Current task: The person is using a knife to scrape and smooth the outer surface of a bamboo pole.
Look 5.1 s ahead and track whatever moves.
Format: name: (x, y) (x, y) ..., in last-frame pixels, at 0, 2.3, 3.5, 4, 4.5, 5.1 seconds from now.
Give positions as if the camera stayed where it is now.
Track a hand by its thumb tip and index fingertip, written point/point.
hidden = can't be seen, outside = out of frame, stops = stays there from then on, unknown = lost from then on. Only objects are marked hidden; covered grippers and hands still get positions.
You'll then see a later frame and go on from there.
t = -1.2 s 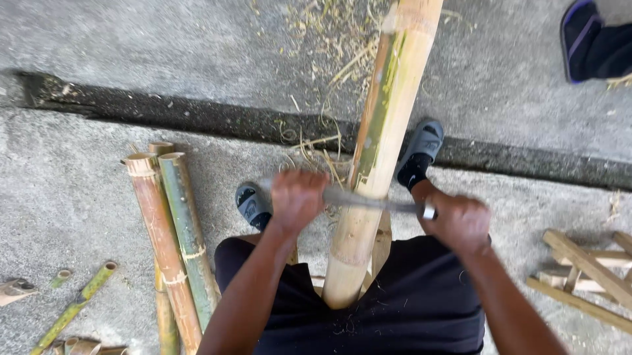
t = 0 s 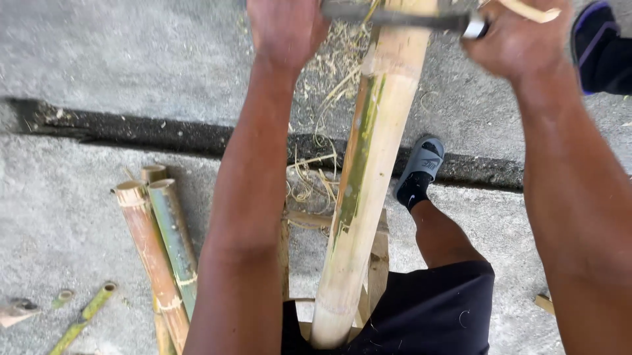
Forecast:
long metal knife: (410, 19) (422, 18) (415, 73) (419, 46) (413, 52) (395, 126)
right hand: (469, 33)/(482, 31) (498, 23)/(501, 46) (482, 80)/(492, 94) (432, 64)/(461, 58) (432, 69)/(460, 85) (412, 143)/(442, 158)

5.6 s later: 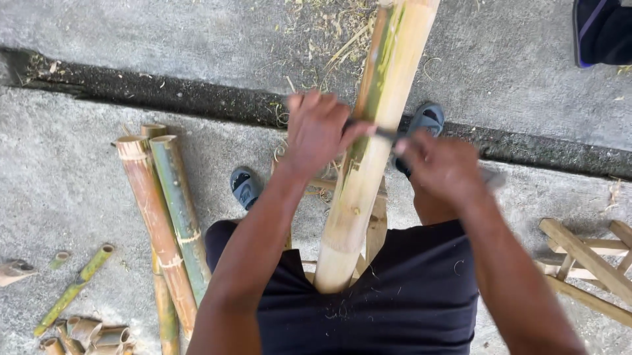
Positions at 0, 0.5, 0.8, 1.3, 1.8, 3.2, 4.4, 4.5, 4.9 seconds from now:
long metal knife: (395, 137) (423, 34) (386, 130) (399, 111) (418, 54) (420, 32) (433, 35) (439, 15) (392, 174)
left hand: (375, 132)/(344, 122) (395, 25)/(368, 33) (363, 131)/(331, 121) (381, 111)/(348, 102) (403, 43)/(371, 35) (398, 18)/(367, 12) (427, 20)/(389, 11) (419, 2)/(386, 9) (375, 178)/(341, 169)
right hand: (400, 143)/(419, 155) (427, 51)/(448, 70) (385, 138)/(408, 154) (401, 120)/(427, 132) (424, 66)/(446, 85) (425, 42)/(447, 64) (439, 44)/(454, 69) (442, 31)/(460, 44) (397, 184)/(412, 194)

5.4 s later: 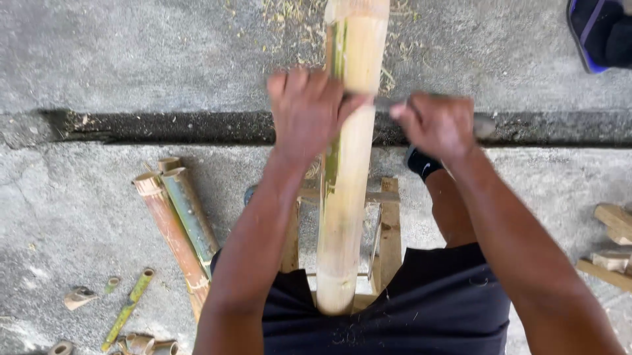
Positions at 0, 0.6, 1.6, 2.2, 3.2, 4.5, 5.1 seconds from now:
long metal knife: (385, 103) (390, 83) (396, 6) (376, 231) (391, 102) (380, 111) (370, 193)
left hand: (373, 103)/(335, 98) (387, 82)/(348, 70) (366, 2)/outside (355, 235)/(328, 238) (395, 95)/(360, 82) (351, 112)/(331, 105) (354, 199)/(333, 189)
right hand: (402, 112)/(417, 122) (405, 90)/(418, 111) (401, 22)/(427, 42) (380, 237)/(401, 245) (403, 111)/(413, 128) (394, 122)/(420, 129) (385, 200)/(402, 206)

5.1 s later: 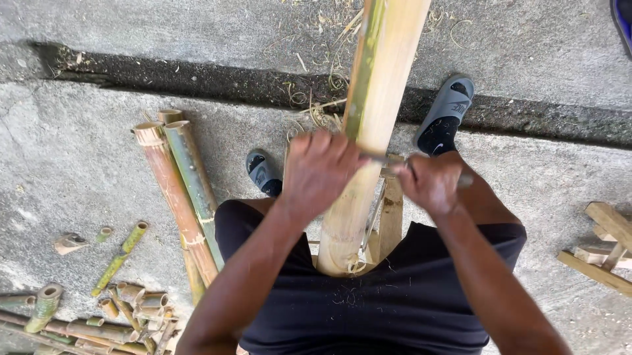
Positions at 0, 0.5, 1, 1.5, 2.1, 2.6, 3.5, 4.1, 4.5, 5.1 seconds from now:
long metal knife: (383, 161) (388, 147) (403, 6) (373, 186) (412, 62) (429, 21) (387, 179) (408, 134) (387, 230) (386, 198)
left hand: (369, 164)/(347, 152) (366, 148)/(344, 136) (372, 15)/(345, 6) (347, 194)/(330, 175) (386, 62)/(362, 46) (397, 15)/(375, 8) (355, 184)/(335, 170) (375, 142)/(359, 116) (337, 233)/(325, 223) (337, 182)/(314, 190)
right hand: (398, 170)/(411, 178) (397, 156)/(423, 163) (427, 14)/(445, 35) (382, 196)/(407, 202) (437, 69)/(458, 91) (446, 35)/(474, 56) (393, 186)/(422, 196) (416, 148)/(442, 163) (388, 228)/(403, 235) (435, 184)/(454, 195)

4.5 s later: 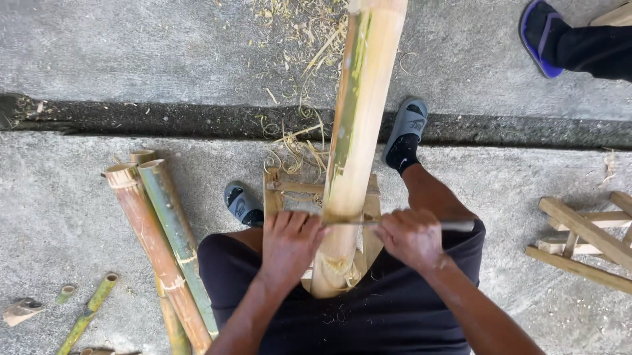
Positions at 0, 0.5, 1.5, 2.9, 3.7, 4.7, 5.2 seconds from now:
long metal knife: (373, 224) (368, 194) hidden (376, 84) (369, 153) (379, 84) (381, 59)
left hand: (327, 232)/(315, 223) (324, 183)/(303, 192) unknown
right hand: (373, 224)/(387, 229) (410, 178)/(427, 186) unknown

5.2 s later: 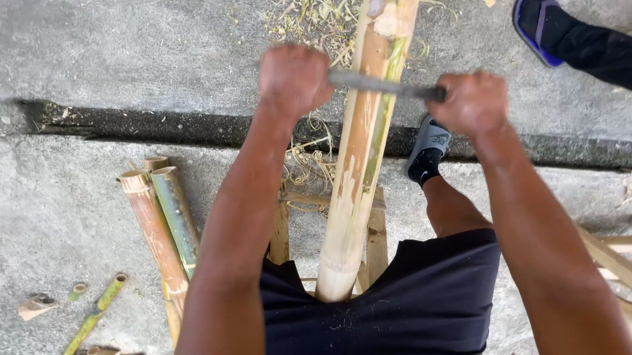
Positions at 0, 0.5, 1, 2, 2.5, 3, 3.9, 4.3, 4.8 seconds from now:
long metal knife: (390, 88) (399, 53) (374, 169) (406, 59) (363, 225) (377, 159) (379, 166) (360, 222) (363, 238)
left hand: (319, 79)/(304, 89) (322, 47)/(314, 50) (310, 156)/(300, 167) (336, 56)/(331, 58) (317, 222)/(299, 223) (322, 149)/(302, 159) (322, 155)/(307, 162) (304, 202)/(298, 215) (308, 211)/(301, 217)
right hand: (434, 88)/(444, 103) (445, 57)/(458, 61) (413, 169)/(428, 179) (445, 83)/(453, 95) (399, 228)/(418, 237) (417, 162)/(433, 174) (412, 172)/(427, 182) (389, 227)/(397, 230) (397, 229)/(405, 228)

